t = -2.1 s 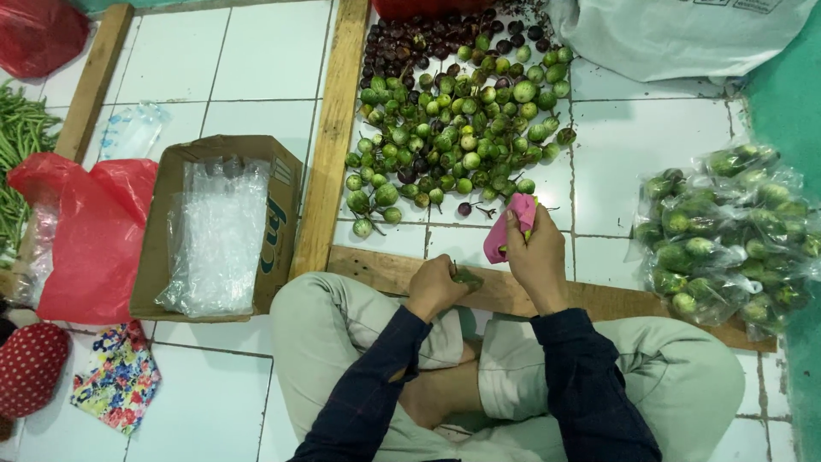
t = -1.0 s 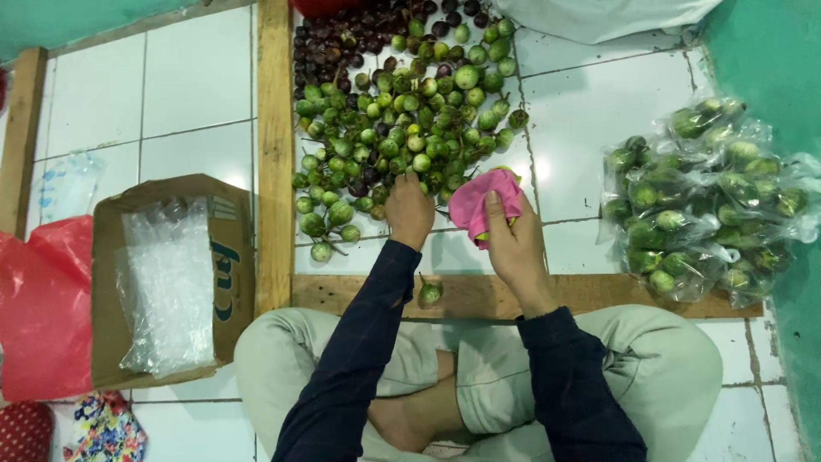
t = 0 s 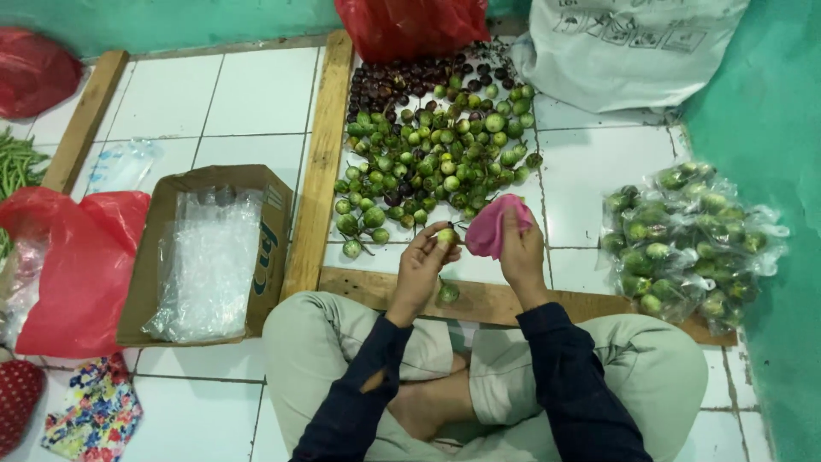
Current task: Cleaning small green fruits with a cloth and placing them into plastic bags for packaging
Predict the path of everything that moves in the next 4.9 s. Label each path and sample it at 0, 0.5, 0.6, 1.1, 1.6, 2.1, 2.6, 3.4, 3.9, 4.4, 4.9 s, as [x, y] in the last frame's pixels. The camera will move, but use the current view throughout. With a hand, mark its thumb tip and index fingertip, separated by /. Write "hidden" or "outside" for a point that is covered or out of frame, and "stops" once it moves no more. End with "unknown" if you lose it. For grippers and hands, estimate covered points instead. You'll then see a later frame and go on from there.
pink cloth with yellow trim: [495, 223] [443, 245] [449, 241] [462, 231] [444, 257] [470, 240] [442, 250] [467, 245] [445, 266] [533, 230] [511, 236]
small yellowish-green fruit: [445, 237] [437, 238] [435, 239] [428, 240] [438, 246] [448, 254] [444, 257] [439, 263] [429, 282] [421, 298] [431, 299]
left hand: [446, 242]/[446, 225] [435, 233]/[442, 225] [436, 233]/[443, 224] [422, 228]/[444, 242] [437, 241]/[446, 272] [458, 250]/[463, 252] [432, 241]/[439, 260] [457, 275]/[454, 273] [441, 253]/[449, 265] [431, 298]/[420, 295] [437, 299]/[423, 302]
right hand: [512, 202]/[495, 222] [440, 249]/[457, 216] [435, 252]/[460, 219] [479, 215]/[463, 231] [434, 254]/[440, 247] [464, 226]/[459, 234] [434, 255]/[443, 232] [455, 246]/[452, 240] [439, 256]/[445, 254] [548, 220]/[553, 228] [541, 229]/[514, 233]

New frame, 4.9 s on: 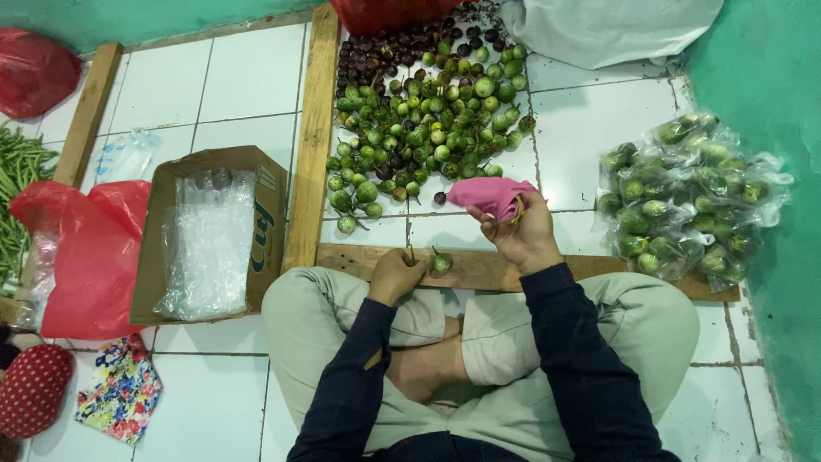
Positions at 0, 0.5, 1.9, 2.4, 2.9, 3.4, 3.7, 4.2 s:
pink cloth with yellow trim: [490, 196] [559, 171] [562, 154] [516, 164] [461, 193] [448, 197] [464, 179] [411, 213]
small yellowish-green fruit: [409, 261] hidden hidden [435, 246] hidden hidden hidden hidden
small dark green fruit: hidden hidden hidden [446, 181] [434, 211] [426, 210] [421, 210] hidden
left hand: [423, 264]/[411, 269] [417, 244]/[404, 240] [482, 171]/[464, 167] [460, 179]/[458, 166] [427, 214]/[436, 198] [434, 210]/[437, 209] [415, 208]/[423, 198] [410, 213]/[417, 206]
right hand: [519, 187]/[493, 193] [582, 168]/[577, 177] [576, 155]/[567, 163] [513, 154]/[495, 179] [455, 183]/[447, 199] [432, 202]/[439, 188] [466, 176]/[471, 168] [405, 222]/[406, 201]

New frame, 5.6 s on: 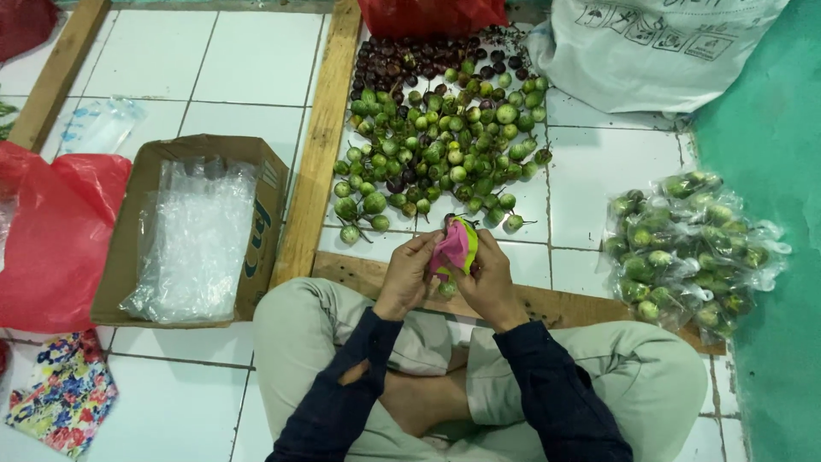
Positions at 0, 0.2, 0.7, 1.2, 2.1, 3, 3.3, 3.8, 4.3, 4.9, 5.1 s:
pink cloth with yellow trim: [454, 248] [455, 247] [455, 248] [477, 237] [456, 257] [477, 241] [474, 243] [476, 254] stops
small dark green fruit: hidden hidden hidden [444, 241] hidden [430, 282] [429, 281] [430, 280] [422, 256] [414, 229] [414, 229]
left hand: [444, 234]/[447, 233] [442, 238]/[447, 229] [451, 247]/[449, 221] [439, 242]/[448, 222] [447, 249]/[449, 239] [433, 284]/[429, 274] [436, 285]/[426, 278] [435, 289]/[416, 274] [397, 293]/[387, 273] [315, 325]/[305, 303] [260, 303]/[256, 289]
right hand: [440, 256]/[449, 250] [448, 251]/[450, 250] [451, 255]/[454, 227] [473, 231]/[468, 228] [461, 267]/[451, 243] [480, 247]/[483, 223] [473, 259]/[487, 230] [455, 292]/[464, 269] [406, 294]/[403, 274] [330, 334]/[321, 304] [292, 325]/[295, 297]

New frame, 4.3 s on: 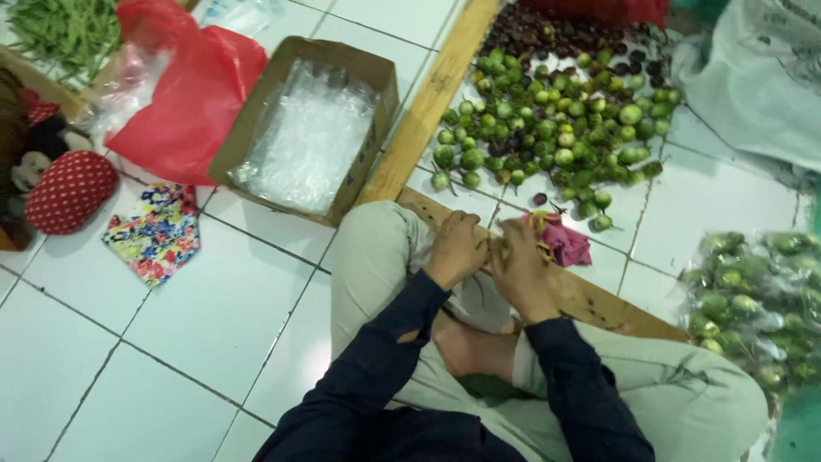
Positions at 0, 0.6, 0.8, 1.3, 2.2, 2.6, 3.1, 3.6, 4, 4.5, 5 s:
small dark green fruit: [502, 223] [503, 195] [503, 195] [503, 195] [503, 195] [503, 195] [503, 195] [510, 188] [514, 174] [529, 206] hidden
small clear plastic bag: hidden hidden hidden [303, 130] [334, 117] [477, 112] [486, 138] [491, 135] [496, 154] [521, 195] [512, 211]
left hand: [483, 241]/[476, 221] [407, 240]/[403, 218] [369, 202]/[368, 190] [313, 148]/[299, 129] [348, 123]/[350, 124] [471, 137]/[482, 130] [483, 144]/[487, 150] [491, 140]/[496, 149] [501, 163]/[507, 169] [517, 192]/[520, 192] [516, 194]/[519, 193]
right hand: [494, 242]/[497, 224] [414, 254]/[413, 226] [392, 230]/[397, 209] [322, 181]/[319, 166] [387, 128]/[394, 109] [522, 135]/[520, 126] [511, 206]/[513, 191] [502, 196]/[519, 173] [505, 180]/[515, 164] [528, 215]/[539, 198] [510, 267]/[521, 255]

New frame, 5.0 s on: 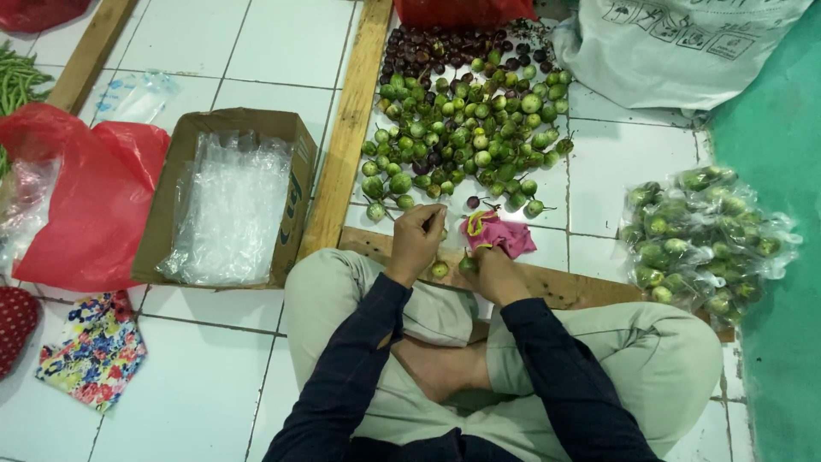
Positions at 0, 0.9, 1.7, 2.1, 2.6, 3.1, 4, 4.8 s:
small round green fruit: [468, 264] [460, 232] [441, 230] [438, 232] hidden hidden hidden hidden
small yellowish-green fruit: [439, 269] [439, 269] [435, 271] [433, 266] [467, 235] hidden hidden hidden
small clear plastic bag: [445, 226] [457, 223] [443, 226] [443, 225] [464, 234] [461, 226] [464, 241] [507, 240]
left hand: [443, 210]/[447, 207] [453, 216]/[455, 213] [429, 206]/[435, 200] [434, 207]/[437, 204] [464, 226]/[466, 223] [445, 224]/[454, 213] [458, 250]/[474, 227] [489, 244]/[503, 243]
right hand: [465, 274]/[472, 259] [454, 239]/[467, 221] [433, 284]/[432, 265] [426, 275]/[428, 261] [464, 237]/[469, 234] [477, 225]/[471, 217] [470, 248]/[473, 256] [544, 198]/[539, 226]

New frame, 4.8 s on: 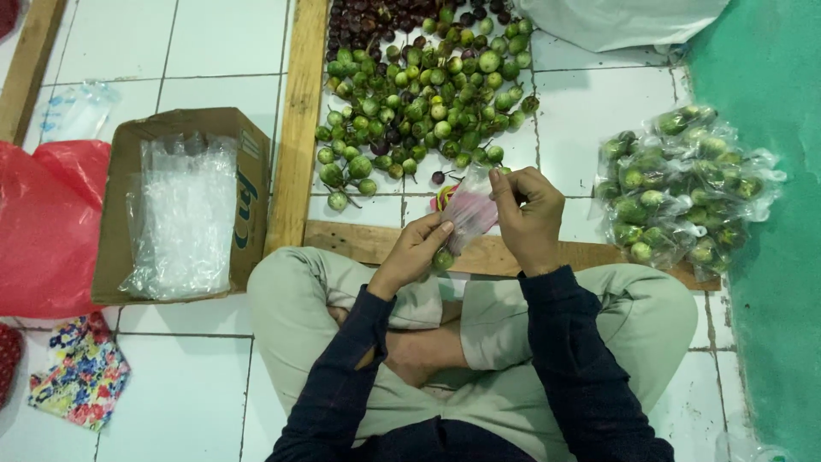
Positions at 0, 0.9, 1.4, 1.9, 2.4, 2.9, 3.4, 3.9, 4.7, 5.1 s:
small clear plastic bag: [464, 218] [455, 243] [452, 218] [436, 225] [432, 224] [498, 253] [512, 180] [651, 174] [683, 233] [674, 232]
left hand: [450, 224]/[464, 220] [459, 257]/[472, 258] [450, 232]/[452, 242] [426, 232]/[439, 239] [429, 233]/[426, 234] [508, 211]/[519, 206] [528, 184]/[517, 169] [661, 178]/[647, 155] [711, 228]/[705, 208] [631, 229]/[622, 223]
right hand: [494, 170]/[494, 200] [446, 218]/[443, 215] [462, 197]/[456, 196] [440, 235]/[431, 192] [445, 222]/[439, 220] [494, 209]/[491, 204] [507, 211]/[510, 195] [713, 152]/[710, 151] [709, 218]/[720, 222] [736, 201]/[738, 202]

